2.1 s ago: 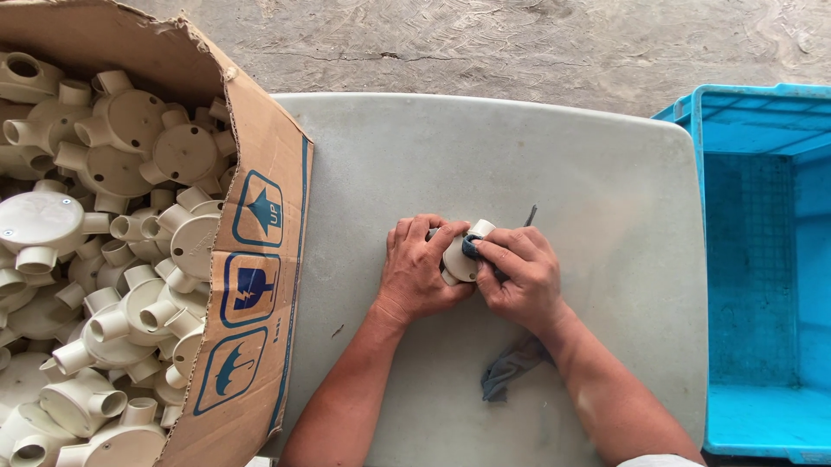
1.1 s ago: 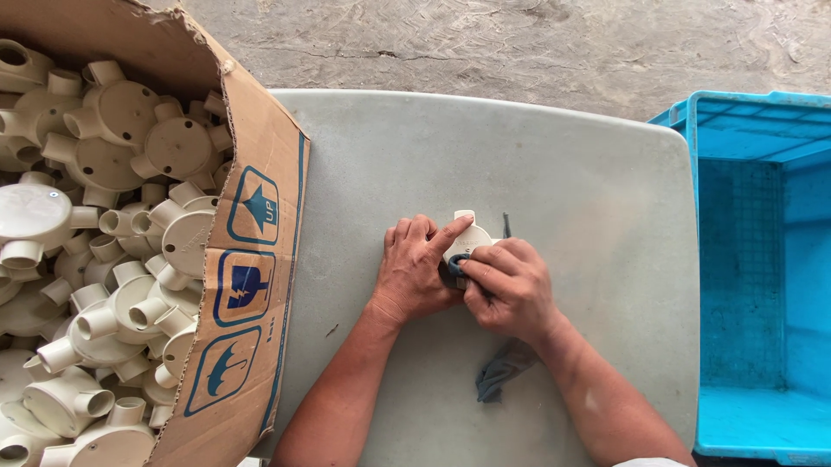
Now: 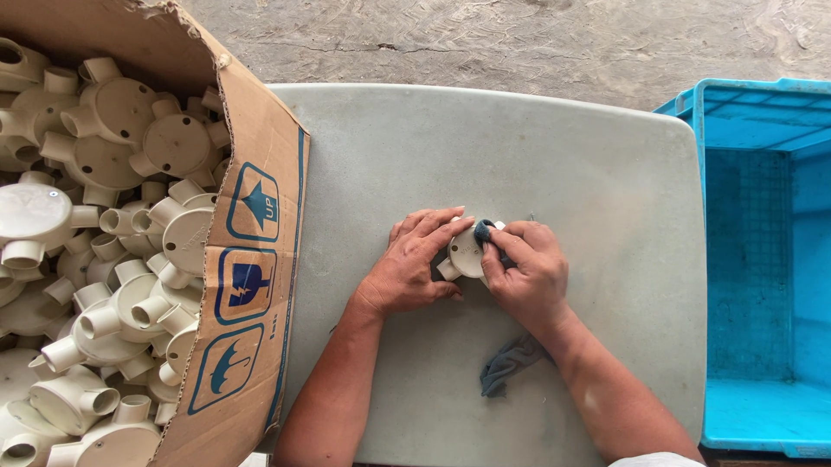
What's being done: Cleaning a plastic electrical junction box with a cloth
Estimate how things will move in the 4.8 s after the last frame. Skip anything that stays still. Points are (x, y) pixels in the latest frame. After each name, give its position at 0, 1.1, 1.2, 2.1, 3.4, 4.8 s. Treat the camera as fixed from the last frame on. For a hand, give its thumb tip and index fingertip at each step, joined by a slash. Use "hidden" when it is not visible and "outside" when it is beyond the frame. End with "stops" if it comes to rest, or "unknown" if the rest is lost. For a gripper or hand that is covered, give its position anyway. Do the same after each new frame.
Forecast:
white four-way plastic junction box: (470, 250) (471, 248) (473, 248) (469, 226) (471, 240) (478, 248)
dark blue cloth with a loose strand: (486, 235) (493, 238) (483, 250) (495, 244) (464, 256) (484, 248)
left hand: (458, 304)/(471, 223) (480, 293)/(473, 218) (478, 292)/(471, 219) (485, 265)/(451, 214) (472, 274)/(464, 214) (477, 287)/(477, 219)
right hand: (487, 241)/(488, 235) (496, 247)/(498, 244) (485, 259)/(486, 257) (504, 260)/(499, 235) (471, 277)/(466, 268) (484, 264)/(483, 256)

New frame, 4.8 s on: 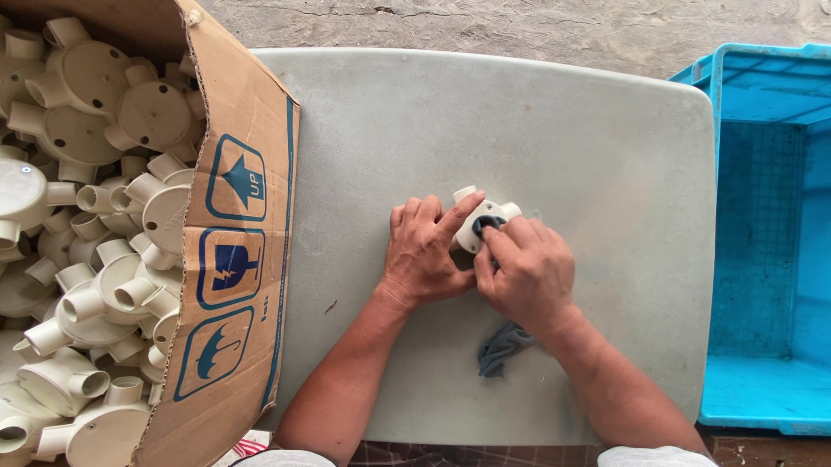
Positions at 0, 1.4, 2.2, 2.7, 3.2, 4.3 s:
white four-way plastic junction box: (480, 226) (468, 224) (465, 216) (443, 196) (472, 204) (701, 256)
dark blue cloth with a loose strand: (487, 227) (479, 223) (479, 235) (505, 240) stops
left hand: (478, 266)/(480, 196) (487, 269)/(462, 197) (472, 246)/(452, 183) (456, 225)/(427, 165) (474, 253)/(453, 177) (676, 314)/(670, 211)
right hand: (486, 243)/(486, 235) (485, 236)/(482, 224) (481, 241)/(480, 237) (473, 246)/(502, 191) (498, 226)/(502, 198) (702, 293)/(735, 268)

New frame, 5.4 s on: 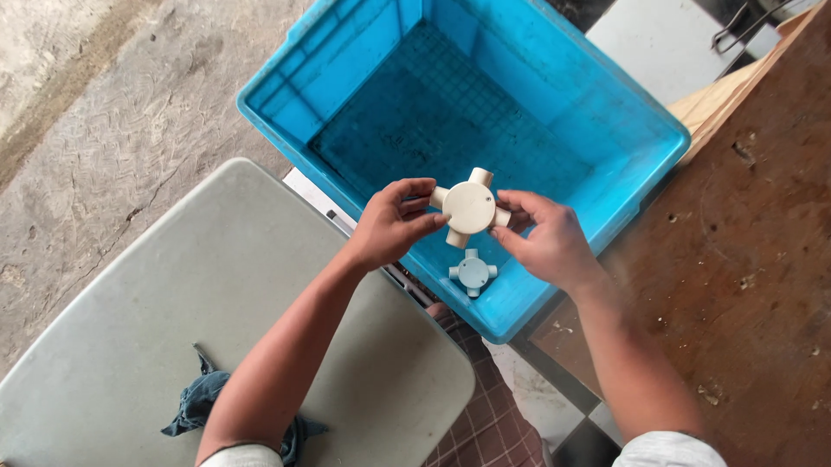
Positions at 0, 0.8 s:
white four-way plastic junction box: (469, 208) (494, 257)
left hand: (446, 219)/(435, 181) (484, 261)/(481, 250)
right hand: (493, 231)/(498, 197) (517, 260)/(514, 253)

